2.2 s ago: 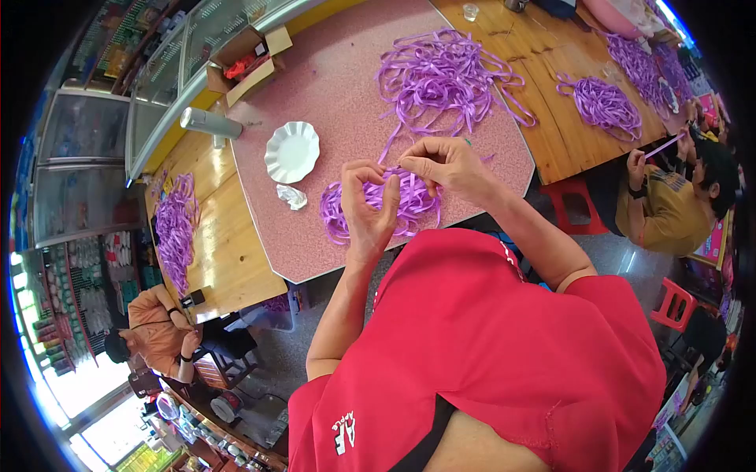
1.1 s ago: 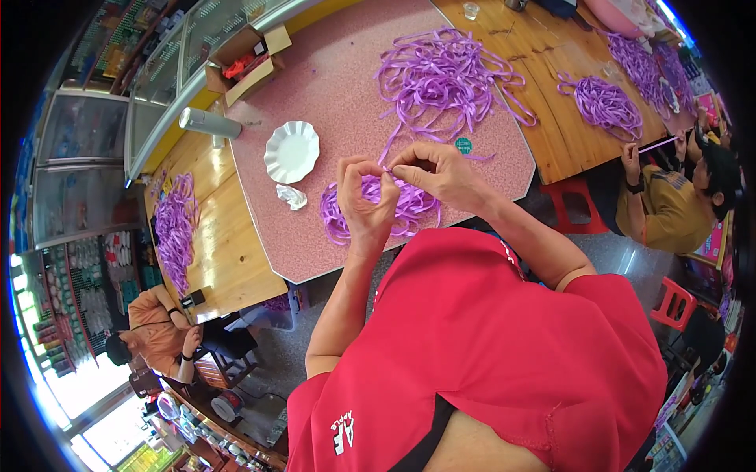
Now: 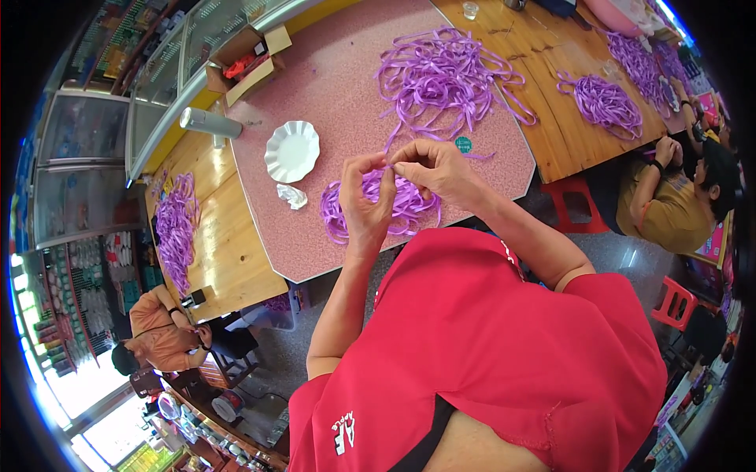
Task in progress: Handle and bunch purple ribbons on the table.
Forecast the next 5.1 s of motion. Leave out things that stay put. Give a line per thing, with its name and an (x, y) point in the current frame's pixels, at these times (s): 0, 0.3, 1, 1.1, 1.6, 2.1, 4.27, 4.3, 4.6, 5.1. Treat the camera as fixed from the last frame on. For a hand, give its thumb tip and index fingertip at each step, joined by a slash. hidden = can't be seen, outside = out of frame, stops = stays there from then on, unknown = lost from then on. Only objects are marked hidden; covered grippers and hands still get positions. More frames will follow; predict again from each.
purple satin ribbon: (389, 169) (388, 168) (398, 173) (398, 173) (398, 178) (403, 169) (389, 177) (388, 177) (380, 176) (371, 180)
left hand: (389, 172)/(380, 162) (389, 173)/(383, 165) (392, 168)/(388, 168) (393, 166)/(389, 169) (391, 174)/(399, 185) (387, 157)/(399, 159) (382, 172)/(386, 177) (380, 172)/(384, 178) (376, 181)/(365, 181) (370, 184)/(362, 181)
right hand: (398, 164)/(393, 165) (397, 165)/(391, 166) (403, 171)/(400, 167) (405, 172)/(402, 164) (408, 172)/(406, 168) (414, 160)/(411, 156) (401, 173)/(396, 167) (400, 173)/(396, 167) (392, 174)/(390, 171) (385, 181)/(382, 176)

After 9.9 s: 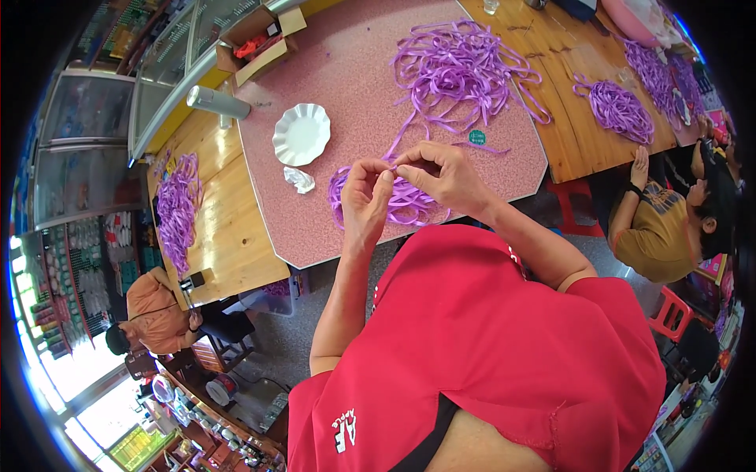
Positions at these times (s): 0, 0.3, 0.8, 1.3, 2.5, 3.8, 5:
purple satin ribbon: (395, 171) (397, 174) (400, 176) (397, 180) (394, 182) (405, 178) (466, 178)
left hand: (390, 173)/(387, 168) (393, 176)/(390, 168) (394, 176)/(393, 172) (386, 180)/(387, 174) (387, 184)/(385, 178) (394, 196)/(385, 173) (437, 153)/(430, 153)
right hand: (404, 169)/(402, 166) (404, 172)/(404, 168) (409, 176)/(404, 166) (407, 179)/(407, 173) (408, 181)/(408, 174) (416, 179)/(416, 176) (491, 190)/(493, 186)

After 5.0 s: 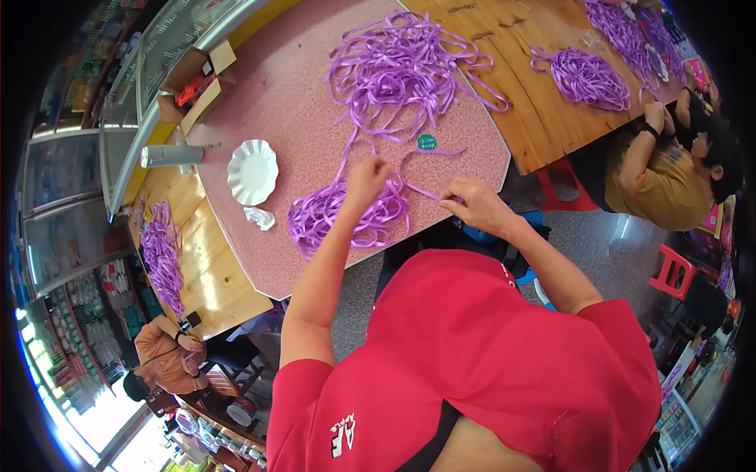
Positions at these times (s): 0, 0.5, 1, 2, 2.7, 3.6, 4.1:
purple satin ribbon: (419, 191) (432, 196) (517, 171) (402, 226) (404, 194) (416, 174) (396, 143)
left hand: (387, 167)/(382, 168) (333, 171)/(327, 174) (503, 189)/(505, 177) (400, 222)/(406, 234) (273, 283)/(278, 289) (406, 204)/(440, 174) (283, 159)/(300, 133)
right hand: (444, 204)/(447, 199) (465, 182)/(467, 178) (542, 139)/(533, 139) (417, 222)/(409, 214) (495, 139)/(496, 141) (433, 180)/(411, 163) (522, 136)/(507, 124)

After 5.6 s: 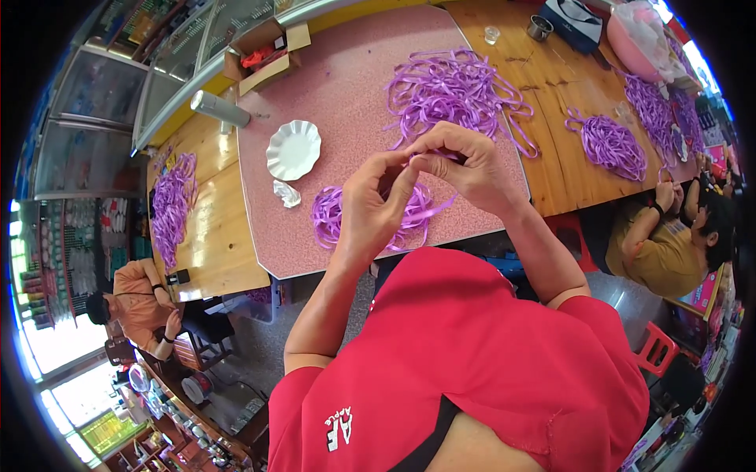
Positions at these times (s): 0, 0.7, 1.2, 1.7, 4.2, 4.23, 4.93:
purple satin ribbon: (413, 159) (416, 160) (417, 171) (414, 176) (412, 195) (412, 196) (416, 185)
left hand: (412, 168)/(411, 162) (401, 164)/(406, 160) (408, 177)/(409, 168) (409, 184)/(406, 176) (404, 194)/(404, 199) (405, 197)/(404, 201) (407, 183)/(417, 197)
right hand: (416, 164)/(413, 155) (436, 162)/(424, 149) (430, 172)/(423, 161) (429, 182)/(422, 172) (423, 201)/(420, 190) (424, 204)/(421, 193) (428, 194)/(426, 186)

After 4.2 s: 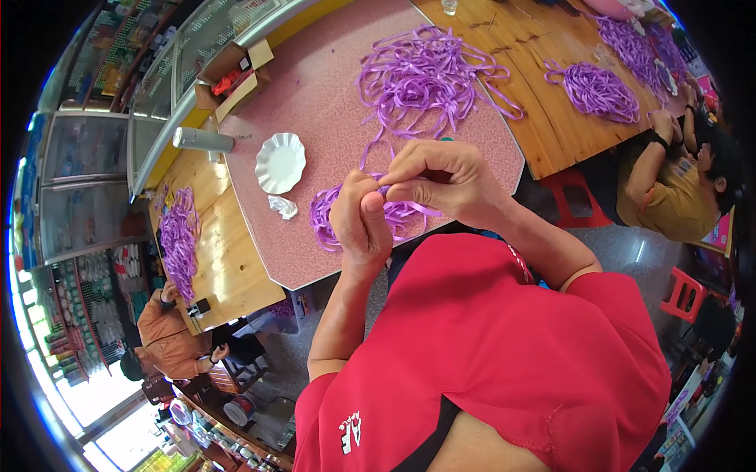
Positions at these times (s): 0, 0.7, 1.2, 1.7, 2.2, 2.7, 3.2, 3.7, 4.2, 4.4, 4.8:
purple satin ribbon: (383, 186) (384, 174) (385, 168) (382, 176) (385, 186) (391, 193) (389, 193) (376, 186) (383, 195) (384, 195) (386, 201)
left hand: (375, 189)/(379, 193) (373, 175)/(391, 186) (366, 157)/(384, 190) (369, 177)/(380, 191) (393, 193)/(382, 185) (393, 200)/(389, 190) (384, 194)/(393, 205) (357, 182)/(384, 186) (379, 198)/(379, 194) (381, 198)/(376, 193) (386, 203)/(383, 199)
right hand: (396, 192)/(389, 181) (398, 180)/(392, 173) (399, 169)/(389, 163) (395, 180)/(382, 166) (399, 191)/(392, 175) (401, 198)/(393, 183) (402, 196)/(395, 192) (390, 191)/(381, 177) (397, 197)/(388, 184) (399, 200)/(390, 188) (399, 207)/(391, 195)

